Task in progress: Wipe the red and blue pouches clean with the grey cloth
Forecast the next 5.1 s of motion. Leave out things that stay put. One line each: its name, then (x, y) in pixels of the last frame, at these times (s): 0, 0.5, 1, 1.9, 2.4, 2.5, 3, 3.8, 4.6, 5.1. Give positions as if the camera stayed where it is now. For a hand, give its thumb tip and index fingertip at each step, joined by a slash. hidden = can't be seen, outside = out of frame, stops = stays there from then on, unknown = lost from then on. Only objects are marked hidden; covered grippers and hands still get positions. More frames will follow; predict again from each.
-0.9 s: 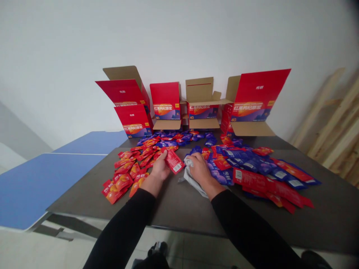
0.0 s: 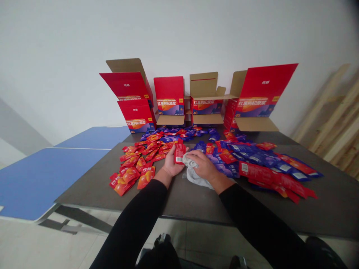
grey cloth: (193, 173) (194, 175) (199, 169) (193, 172) (192, 175) (193, 173) (201, 169) (195, 175) (200, 168) (190, 174)
red pouch: (180, 153) (188, 153) (190, 161) (182, 155) (188, 156) (187, 162) (190, 164) (186, 156) (182, 155) (186, 151)
left hand: (176, 145)/(188, 148) (185, 148)/(194, 153) (191, 153)/(197, 156) (180, 147)/(188, 149) (190, 151)/(197, 156) (192, 153)/(199, 157) (194, 156)/(195, 164) (186, 149)/(194, 150) (183, 149)/(186, 153) (187, 148)/(194, 153)
right hand: (195, 165)/(184, 158) (193, 166)/(182, 161) (201, 158)/(193, 150) (195, 162)/(186, 157) (192, 166)/(183, 163) (195, 164)/(185, 159) (203, 156)/(198, 147) (196, 167)/(185, 162) (201, 158)/(196, 148) (191, 166)/(180, 161)

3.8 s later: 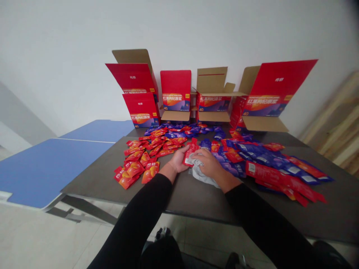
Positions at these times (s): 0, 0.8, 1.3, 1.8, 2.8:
grey cloth: (199, 173) (204, 166) (195, 171) (203, 166) (198, 174)
red pouch: (191, 152) (187, 152) (191, 148) (193, 160) (191, 150)
left hand: (191, 146)/(199, 147) (187, 145)/(191, 150) (193, 145)/(200, 150) (197, 148)/(203, 157) (192, 148)/(199, 147)
right hand: (200, 164)/(190, 159) (207, 155)/(201, 146) (195, 163)/(185, 157) (203, 154)/(198, 145) (197, 165)/(189, 161)

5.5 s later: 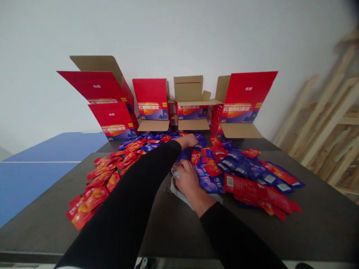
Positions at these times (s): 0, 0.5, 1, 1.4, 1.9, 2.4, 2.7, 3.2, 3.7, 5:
grey cloth: (177, 190) (179, 189) (180, 188) (179, 186) (180, 186) (178, 186) (173, 191) (184, 181) (176, 193) (183, 186)
blue pouch: (201, 141) (200, 142) (201, 142) (193, 140) (179, 140) (164, 165) (165, 163) (174, 171) (173, 166) (164, 164)
right hand: (179, 174)/(172, 168) (183, 176)/(177, 168) (184, 175)/(178, 167) (183, 174)/(178, 167) (183, 172)/(178, 164) (181, 175)/(173, 165) (175, 182)/(162, 179) (187, 168)/(180, 159) (178, 182)/(167, 174) (185, 172)/(179, 165)

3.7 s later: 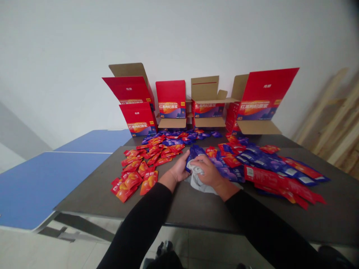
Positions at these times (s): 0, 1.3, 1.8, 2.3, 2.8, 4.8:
grey cloth: (197, 179) (203, 174) (198, 182) (202, 172) (206, 170) hidden
blue pouch: (194, 156) (185, 155) (192, 155) (194, 163) (195, 163) hidden
left hand: (190, 151)/(199, 157) (187, 151)/(187, 148) (188, 148)/(198, 152) (196, 153)/(203, 157) (200, 162)/(202, 156) (256, 144)/(249, 141)
right hand: (199, 170)/(190, 163) (205, 162)/(199, 156) (195, 170)/(187, 170) (203, 162)/(196, 154) (207, 157)/(203, 150) unknown

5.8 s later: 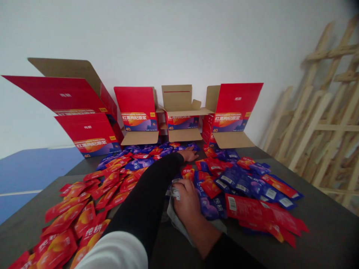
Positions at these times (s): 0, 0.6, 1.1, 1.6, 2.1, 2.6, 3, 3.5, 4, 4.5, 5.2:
grey cloth: (174, 211) (175, 213) (177, 211) (177, 208) (178, 210) (179, 208) (167, 227) (177, 213) (186, 201) (173, 224) (185, 202)
blue pouch: hidden (192, 151) (182, 154) (166, 159) (167, 178) (159, 186) (159, 185) (169, 191) (169, 193) (164, 184) (163, 189)
right hand: (179, 195)/(170, 187) (180, 195)/(171, 186) (179, 192)/(172, 184) (180, 189)/(176, 179) (180, 190)/(177, 182) (182, 190)/(177, 183) (170, 211)/(154, 211) (179, 195)/(168, 185) (189, 180)/(187, 173) (174, 208)/(161, 205) (187, 182)/(184, 175)

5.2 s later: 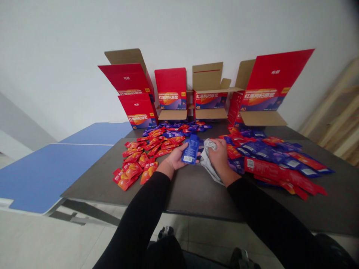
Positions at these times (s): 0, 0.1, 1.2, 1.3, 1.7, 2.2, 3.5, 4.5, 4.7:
grey cloth: (208, 161) (207, 161) (198, 171) (198, 169) (206, 162) (197, 170) (204, 163) hidden hidden
blue pouch: (191, 149) (190, 148) (193, 145) (195, 147) (195, 154) (192, 146) (183, 148) (253, 134) (253, 138)
left hand: (188, 143)/(196, 144) (185, 142)/(194, 143) (191, 141)/(199, 144) (192, 142)/(200, 146) (197, 148)/(202, 152) (188, 141)/(198, 146) (187, 146)/(189, 141) (245, 140)/(247, 140) (249, 138)/(247, 140)
right hand: (210, 147)/(208, 141) (210, 147)/(208, 141) (199, 161)/(189, 157) (201, 159)/(191, 153) (207, 148)/(205, 143) (198, 161)/(189, 155) (207, 149)/(205, 145) unknown

